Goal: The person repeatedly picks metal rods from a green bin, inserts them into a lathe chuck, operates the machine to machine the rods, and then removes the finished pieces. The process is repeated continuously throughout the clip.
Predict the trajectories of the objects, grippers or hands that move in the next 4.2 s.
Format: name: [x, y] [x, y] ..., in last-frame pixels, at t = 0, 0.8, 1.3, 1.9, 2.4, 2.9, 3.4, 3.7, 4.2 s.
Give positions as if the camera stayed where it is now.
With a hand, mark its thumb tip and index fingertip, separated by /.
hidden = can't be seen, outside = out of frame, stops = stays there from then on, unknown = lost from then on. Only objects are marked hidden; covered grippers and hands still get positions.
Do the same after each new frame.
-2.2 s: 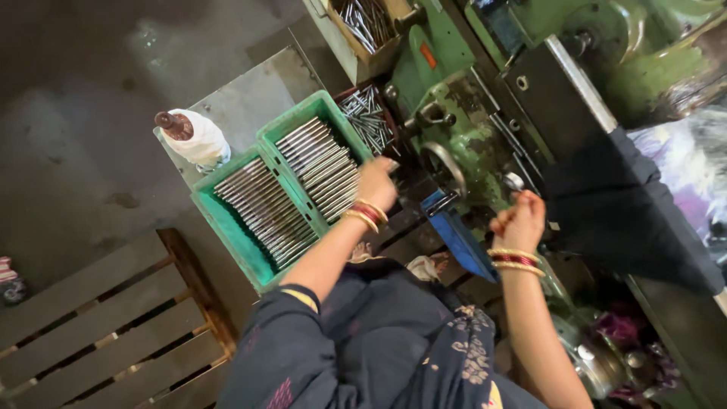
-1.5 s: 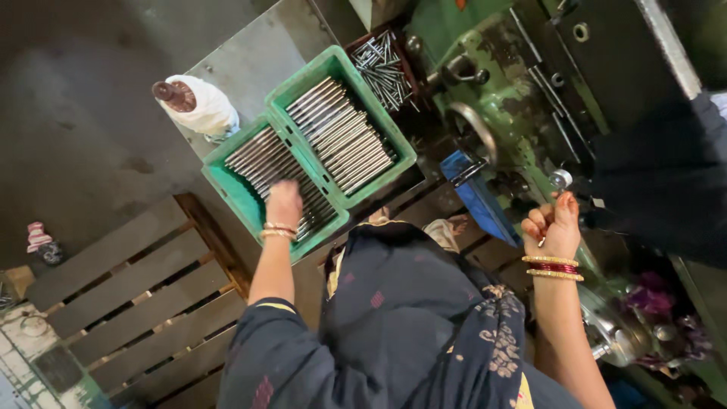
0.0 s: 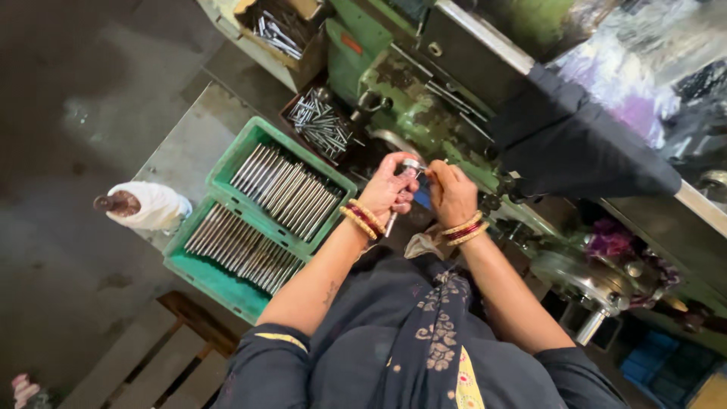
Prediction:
steel ring clamp (drive dog): [411, 168] [411, 210] [342, 197] [345, 192] [345, 199] [341, 201] [367, 213] [404, 227] [412, 218]
steel rod: [394, 216] [373, 177] hidden hidden hidden hidden [331, 230] [361, 233] [373, 221]
hex key: [432, 168] [421, 179] [487, 193] [533, 208] [528, 215] [526, 212] [517, 204] [507, 201] hidden
left hand: [414, 171]/[413, 158] [426, 202]/[411, 198] [363, 185]/[344, 195] [367, 182]/[342, 195] [366, 189]/[341, 202] [363, 191]/[341, 203] [382, 203]/[364, 213] [416, 222]/[399, 225] [429, 217]/[411, 218]
right hand: [444, 161]/[439, 168] [413, 203]/[418, 224] [483, 190]/[471, 197] [529, 206]/[516, 210] [525, 211]/[512, 215] [522, 210]/[510, 214] [511, 200]/[502, 205] [504, 197]/[495, 202] [510, 197]/[499, 200]

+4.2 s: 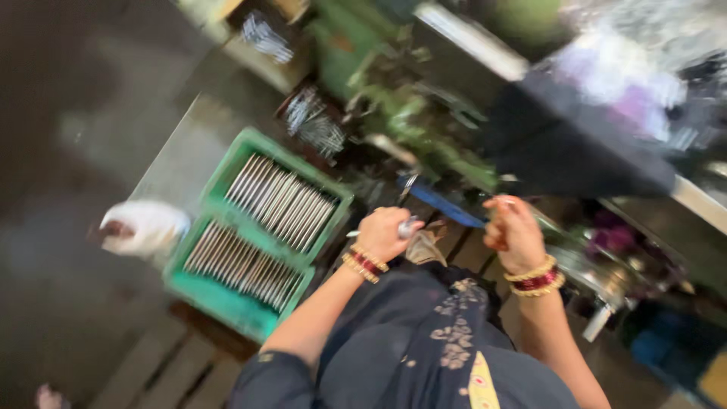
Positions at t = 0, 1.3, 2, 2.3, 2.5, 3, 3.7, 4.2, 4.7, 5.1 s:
steel ring clamp (drive dog): [406, 228] [679, 13] outside outside outside outside outside outside outside outside
steel rod: [366, 233] [694, 54] [711, 42] [715, 41] [717, 39] [707, 38] [692, 29] [692, 10] [703, 10] [696, 8]
steel rod: hidden [694, 19] [698, 20] [702, 19] [702, 19] [692, 19] [671, 33] [657, 42] [658, 42] [577, 33]
left hand: [422, 226]/[404, 228] [707, 4]/[695, 14] outside/[695, 13] outside/[700, 16] outside/[703, 11] outside/[695, 15] outside/[669, 4] outside outside [691, 69]/[676, 65]
right hand: [502, 202]/[491, 205] outside outside outside outside outside outside outside outside outside

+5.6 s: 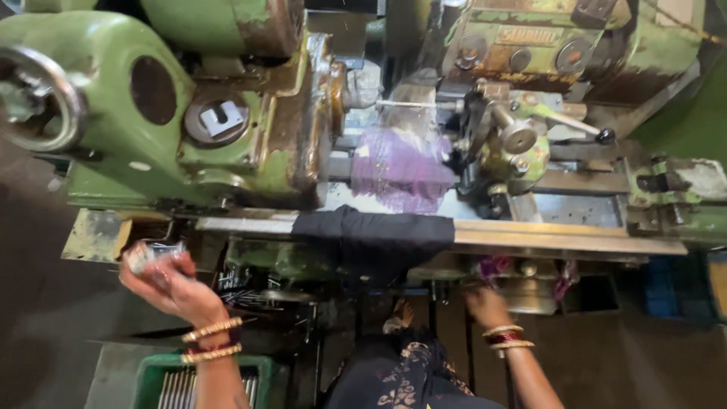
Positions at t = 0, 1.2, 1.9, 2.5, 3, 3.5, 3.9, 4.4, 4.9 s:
steel ring clamp (drive dog): [141, 258] [257, 330] [339, 290] [317, 295] [262, 333] [259, 336] [257, 357] [238, 368] [220, 399]
steel rod: [165, 251] [262, 338] outside hidden hidden hidden hidden hidden hidden
steel rod: hidden hidden hidden hidden [259, 348] [252, 354] [197, 385] [193, 403] hidden
hex key: hidden [274, 323] [380, 322] [355, 320] [309, 355] [285, 347] [291, 333] [296, 337] [364, 303]
left hand: [158, 263]/[134, 256] [272, 324]/[256, 318] [180, 403]/[183, 390] outside [263, 354]/[254, 330] [256, 336]/[244, 328] [260, 350]/[242, 364] [251, 353]/[233, 371] [228, 377]/[220, 403]
right hand: [465, 291]/[468, 285] [267, 312]/[267, 318] [359, 288]/[363, 291] [337, 292]/[341, 298] [279, 326]/[281, 337] [280, 316]/[281, 329] [276, 333]/[292, 352] [296, 307]/[294, 325] [359, 303]/[356, 313]

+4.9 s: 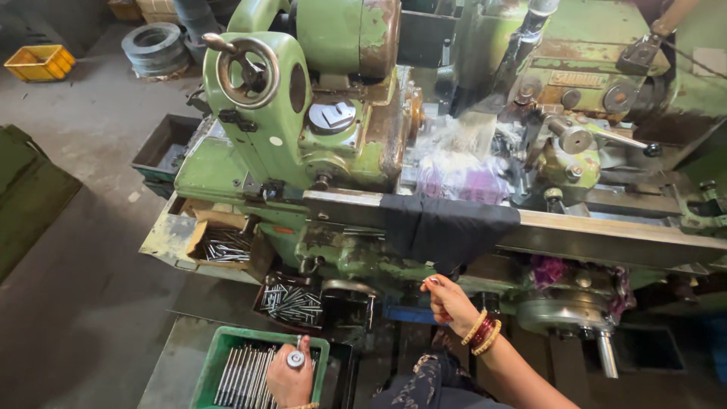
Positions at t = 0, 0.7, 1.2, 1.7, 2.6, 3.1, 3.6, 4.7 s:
steel ring clamp (drive dog): [295, 359] [289, 363] [295, 363] [295, 362] [304, 361] [327, 343] [383, 292] [461, 126]
left hand: [306, 338]/[296, 362] [300, 342]/[290, 367] [305, 341]/[293, 367] [307, 341]/[295, 367] [317, 342]/[304, 365] [341, 326]/[326, 347] [399, 278]/[382, 292] [471, 118]/[472, 124]
right hand: [430, 280]/[426, 290] [437, 281]/[435, 291] [436, 284]/[434, 294] [432, 285]/[431, 296] [435, 288]/[435, 298] [429, 288]/[429, 297] [429, 270]/[429, 280] [643, 157]/[640, 149]

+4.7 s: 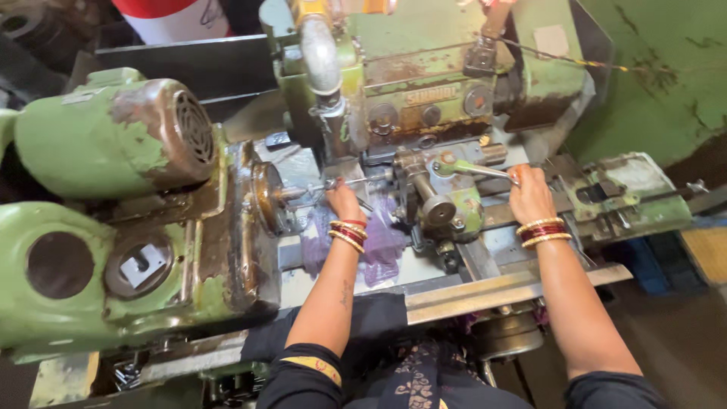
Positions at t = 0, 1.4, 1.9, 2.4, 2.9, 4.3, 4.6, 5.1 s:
steel ring clamp (drive dog): [317, 190] [317, 190] [323, 199] hidden hidden [341, 203] outside outside
steel ring clamp (drive dog): [332, 184] [329, 181] [322, 190] [318, 191] [315, 188] hidden [303, 210] hidden
steel rod: [350, 183] [355, 181] [354, 206] [353, 206] [350, 200] hidden outside outside
steel rod: [359, 201] [357, 197] [349, 196] [347, 191] [344, 184] hidden [332, 204] hidden
left hand: [339, 174]/[343, 177] [334, 168]/[341, 175] [323, 175]/[331, 183] [321, 178]/[330, 180] [318, 174]/[324, 176] [354, 212]/[325, 193] outside outside
right hand: [519, 181]/[514, 173] [519, 174]/[516, 172] [517, 171]/[522, 167] [518, 170]/[521, 170] [511, 189]/[516, 186] [570, 291]/[572, 287] [457, 351]/[460, 340] outside

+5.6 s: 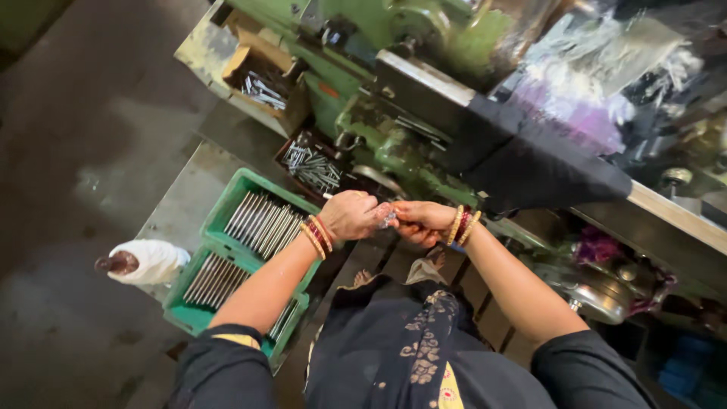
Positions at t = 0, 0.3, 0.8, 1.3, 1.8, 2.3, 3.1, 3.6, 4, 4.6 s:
steel ring clamp (drive dog): [389, 217] [371, 181] [446, 176] [453, 173] [441, 174] [468, 193] [459, 193] [470, 194] [487, 197] [493, 192]
steel rod: [346, 203] [365, 194] [253, 213] hidden hidden hidden hidden hidden hidden hidden
hex key: [402, 212] [387, 184] [454, 209] [462, 220] [453, 224] [477, 243] [469, 239] [478, 228] [492, 210] [495, 207]
handful of steel rods: hidden hidden hidden hidden hidden [302, 246] [311, 243] [314, 245] [295, 227] [247, 211]
left hand: [385, 222]/[388, 209] [388, 184]/[372, 177] [261, 217]/[262, 201] [230, 249]/[226, 236] [312, 237]/[278, 217] [315, 235]/[283, 218] [320, 252]/[311, 233] [325, 261]/[317, 241] [305, 238]/[294, 230] [284, 205]/[245, 198]
right hand: [391, 206]/[390, 217] [381, 166]/[378, 171] [459, 177]/[458, 184] [465, 176]/[463, 183] [453, 177]/[451, 184] [481, 196]/[476, 203] [472, 194]/[468, 202] [485, 195]/[478, 204] [503, 200]/[495, 207] [507, 195]/[499, 203]

